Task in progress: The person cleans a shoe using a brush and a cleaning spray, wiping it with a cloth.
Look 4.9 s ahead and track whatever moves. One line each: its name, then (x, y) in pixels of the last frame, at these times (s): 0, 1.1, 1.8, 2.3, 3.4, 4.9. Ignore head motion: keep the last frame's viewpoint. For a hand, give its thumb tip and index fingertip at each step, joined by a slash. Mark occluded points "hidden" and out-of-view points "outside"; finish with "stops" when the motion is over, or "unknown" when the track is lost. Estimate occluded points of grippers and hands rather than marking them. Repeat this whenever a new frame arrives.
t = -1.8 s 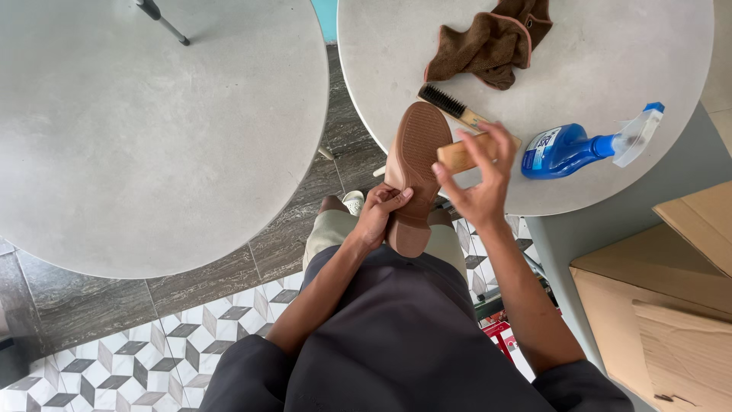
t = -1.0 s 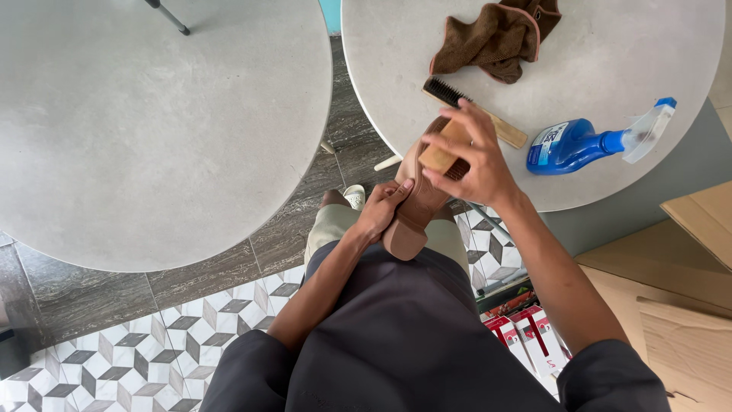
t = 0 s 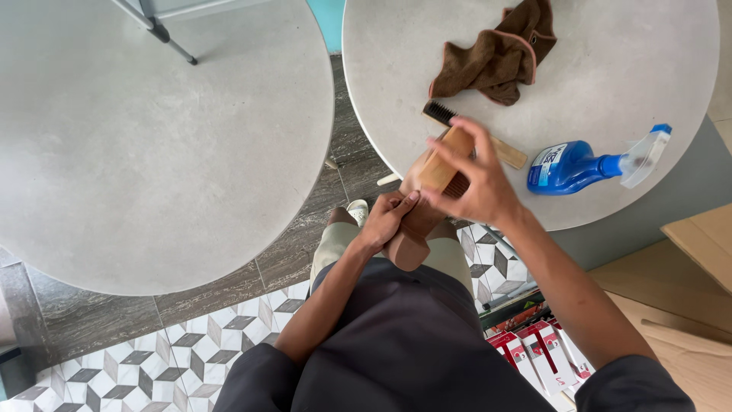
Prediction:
tan heeled shoe with brown sole: (421, 208) (422, 170) (425, 156) (425, 158) (412, 173) (424, 167)
wooden block scrub brush: (445, 160) (462, 142) (454, 145) (456, 159) (446, 144) (457, 105)
left hand: (415, 194)/(419, 209) (420, 175)/(420, 189) (422, 160)/(423, 176) (419, 163)/(421, 178) (409, 180)/(409, 191) (418, 174)/(414, 191)
right hand: (426, 195)/(430, 148) (444, 175)/(447, 129) (441, 187)/(443, 133) (445, 197)/(445, 150) (429, 179)/(433, 130) (436, 139)/(446, 93)

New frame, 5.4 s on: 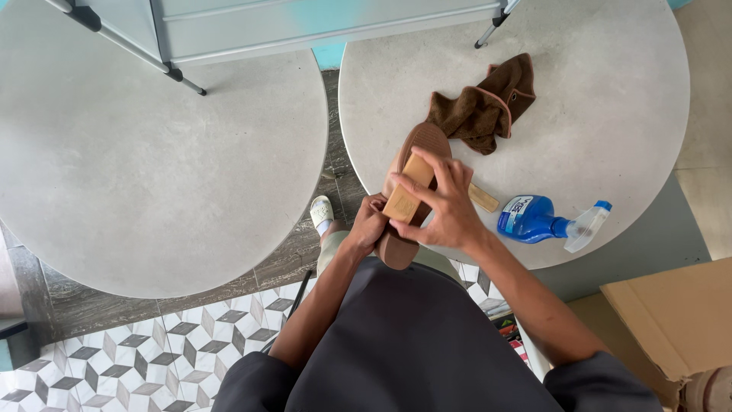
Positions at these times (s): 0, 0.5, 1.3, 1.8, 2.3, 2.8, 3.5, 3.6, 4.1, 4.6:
tan heeled shoe with brown sole: (409, 197) (401, 202) (393, 191) (392, 189) (390, 184) (393, 183) (401, 186) (399, 188) (408, 198) (413, 202)
wooden block scrub brush: (409, 188) (401, 165) (419, 178) (415, 188) (416, 179) (410, 186) (432, 173) (428, 179) (446, 140) (442, 139)
left hand: (391, 206)/(390, 199) (395, 198)/(387, 194) (391, 197)/(390, 210) (387, 197)/(388, 211) (387, 190)/(382, 205) (389, 190)/(384, 207) (395, 194)/(396, 204) (396, 195)/(398, 205) (401, 207)/(397, 221) (407, 210)/(406, 221)
right hand: (394, 227)/(396, 182) (387, 203)/(390, 161) (400, 212)/(405, 169) (396, 224)/(402, 181) (393, 213)/(403, 170) (391, 220)/(397, 176) (410, 207)/(418, 161) (410, 214)/(414, 170) (422, 170)/(436, 128) (418, 165)/(432, 124)

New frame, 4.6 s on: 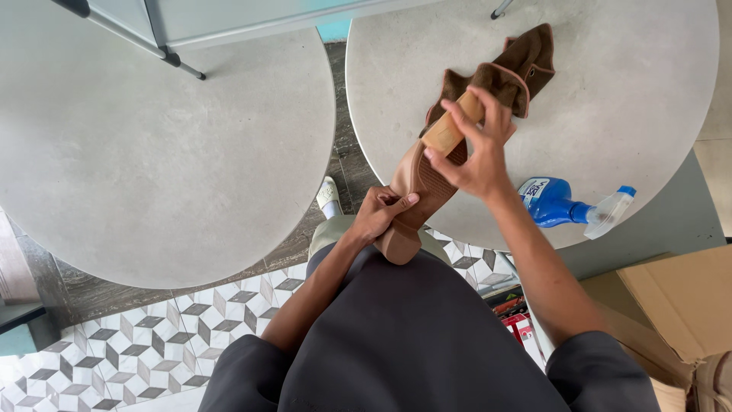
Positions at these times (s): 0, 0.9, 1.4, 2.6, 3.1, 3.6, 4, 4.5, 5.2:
tan heeled shoe with brown sole: (421, 190) (411, 189) (416, 182) (449, 183) (444, 191) (422, 196) (415, 210) (428, 192) (410, 187)
wooden block scrub brush: (453, 125) (431, 161) (443, 183) (514, 160) (492, 184) (454, 185) (442, 173) (471, 127) (473, 148)
left hand: (415, 198)/(413, 209) (409, 190)/(408, 202) (411, 186)/(404, 198) (438, 188)/(432, 201) (441, 198)/(448, 201) (429, 216)/(430, 205) (423, 220)/(426, 214) (423, 214)/(426, 211) (410, 210)/(419, 201)
right hand: (426, 153)/(442, 108) (409, 197)/(416, 149) (425, 217)/(427, 176) (472, 183)/(497, 134) (457, 205)/(478, 157) (421, 215)/(438, 166) (416, 207)/(432, 158) (440, 159)/(461, 113) (496, 142)/(470, 124)

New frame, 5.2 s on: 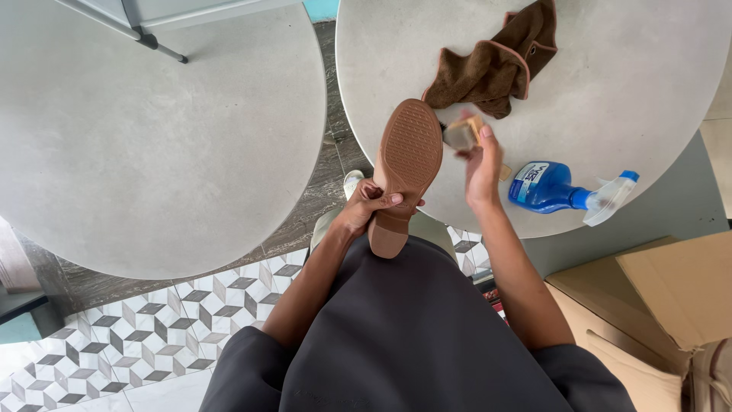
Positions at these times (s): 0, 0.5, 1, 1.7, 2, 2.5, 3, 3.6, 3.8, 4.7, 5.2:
tan heeled shoe with brown sole: (403, 174) (376, 167) (379, 156) (417, 126) (417, 122) (413, 135) (416, 137) (413, 142) (411, 151) (421, 141) (399, 136)
wooden block scrub brush: (463, 134) (421, 166) (428, 161) (447, 143) stops
brown cloth: (495, 65) (495, 65) (495, 65) (501, 64) (507, 40) (486, 53) (488, 58) (479, 41) (470, 63) (471, 78) (483, 78)
left hand: (402, 198)/(412, 188) (375, 188)/(389, 176) (380, 173)/(391, 167) (420, 142)/(424, 138) (428, 136)/(429, 131) (421, 150)/(425, 144) (427, 156)/(428, 147) (422, 154)/(425, 142) (422, 164)/(423, 157) (422, 168)/(422, 164) (399, 158)/(409, 145)
right hand: (488, 128)/(464, 110) (413, 180)/(428, 170) (448, 169)/(464, 153) (512, 94)/(512, 103) (462, 126)/(455, 115) (425, 115)/(434, 75) (439, 73)/(431, 50) (425, 94)/(425, 58) (401, 99)/(412, 52) (502, 35)/(476, 48) (490, 84)/(537, 71)

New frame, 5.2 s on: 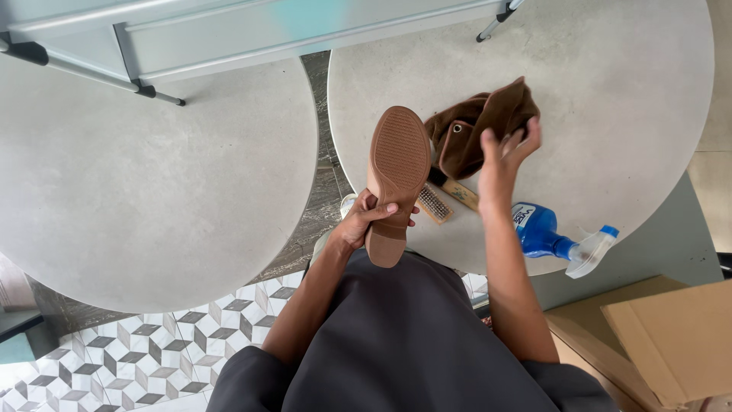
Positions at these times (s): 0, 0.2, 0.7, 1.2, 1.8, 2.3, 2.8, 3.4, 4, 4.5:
tan heeled shoe with brown sole: (396, 183) (392, 190) (412, 204) (466, 204) (491, 181) (490, 179) (488, 180) (488, 182) (488, 186) (472, 187)
blue spray bottle: (549, 237) (549, 237) (549, 237) (527, 235) (535, 254) (550, 246) (546, 244) (560, 240) (562, 240) (590, 217)
left hand: (396, 207)/(407, 190) (395, 213)/(405, 198) (411, 224)/(422, 213) (468, 231)/(471, 212) (497, 198)/(495, 188) (495, 193)/(493, 182) (493, 195)/(493, 186) (494, 199)/(491, 184) (492, 202)/(491, 189) (478, 202)/(478, 190)
right hand: (487, 133)/(535, 118) (451, 184)/(480, 162) (458, 244)/(471, 239) (510, 235)/(565, 243) (513, 231)/(519, 247) (523, 226)/(523, 232) (518, 219)/(520, 230) (529, 216)/(527, 230) (521, 217)/(525, 231) (574, 193)/(596, 187)

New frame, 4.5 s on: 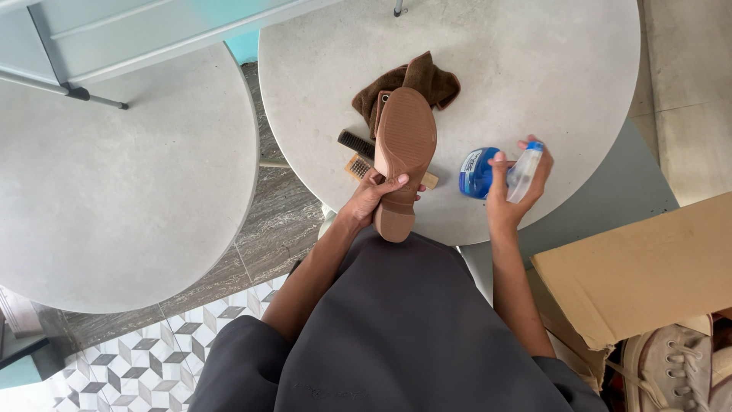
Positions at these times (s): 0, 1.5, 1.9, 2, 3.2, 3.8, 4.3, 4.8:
tan heeled shoe with brown sole: (401, 162) (312, 176) (316, 183) (314, 184) (330, 207) (327, 208) (321, 201) (320, 188)
wooden block scrub brush: (359, 168) (374, 168) (312, 169) (312, 154) (323, 136) (293, 196) (322, 147) (313, 183)
blue spray bottle: (495, 174) (419, 200) stops
left hand: (406, 176)/(411, 165) (309, 192)/(327, 187) (317, 202)/(321, 196) (316, 208)/(327, 200) (331, 231)/(338, 222) (326, 224)/(329, 205) (321, 219)/(335, 211) (302, 184)/(327, 197)
right hand: (497, 154)/(518, 144) (359, 188)/(384, 160) (284, 186)/(288, 163) (282, 174)/(292, 147) (295, 154)/(308, 130) (280, 219)/(282, 197) (304, 181)/(303, 156) (301, 201)/(295, 179)

